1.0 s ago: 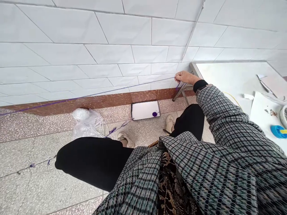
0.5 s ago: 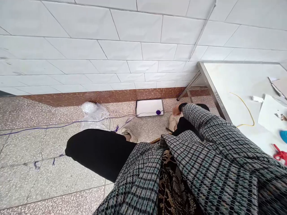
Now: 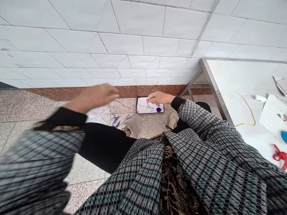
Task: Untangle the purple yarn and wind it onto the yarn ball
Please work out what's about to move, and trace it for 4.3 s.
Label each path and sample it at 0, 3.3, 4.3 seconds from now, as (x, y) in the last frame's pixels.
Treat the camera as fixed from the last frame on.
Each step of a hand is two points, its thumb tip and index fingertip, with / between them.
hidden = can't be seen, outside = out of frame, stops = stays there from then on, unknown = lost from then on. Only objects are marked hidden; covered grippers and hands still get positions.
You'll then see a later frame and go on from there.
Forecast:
purple yarn strand: (122, 115) (138, 90) (113, 105)
left hand: (128, 98)/(129, 94) (116, 95)/(106, 102) (114, 93)/(108, 96)
right hand: (148, 102)/(149, 104) (165, 83)/(168, 86) (161, 92)/(159, 93)

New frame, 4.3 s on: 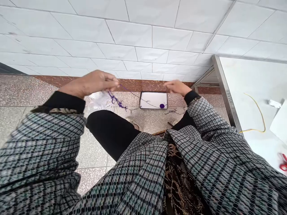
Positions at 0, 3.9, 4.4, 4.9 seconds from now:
purple yarn strand: (117, 99) hidden (158, 78) (142, 97)
right hand: (166, 89)/(164, 90) (161, 92)/(159, 93) (197, 63)/(200, 69) (161, 88)/(159, 88)

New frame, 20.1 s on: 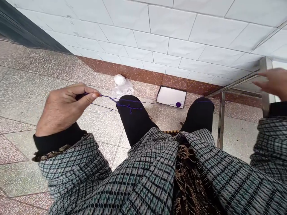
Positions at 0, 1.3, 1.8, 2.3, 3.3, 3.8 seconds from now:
purple yarn strand: (128, 105) (143, 79) (145, 88) (147, 101) (163, 95) (127, 86)

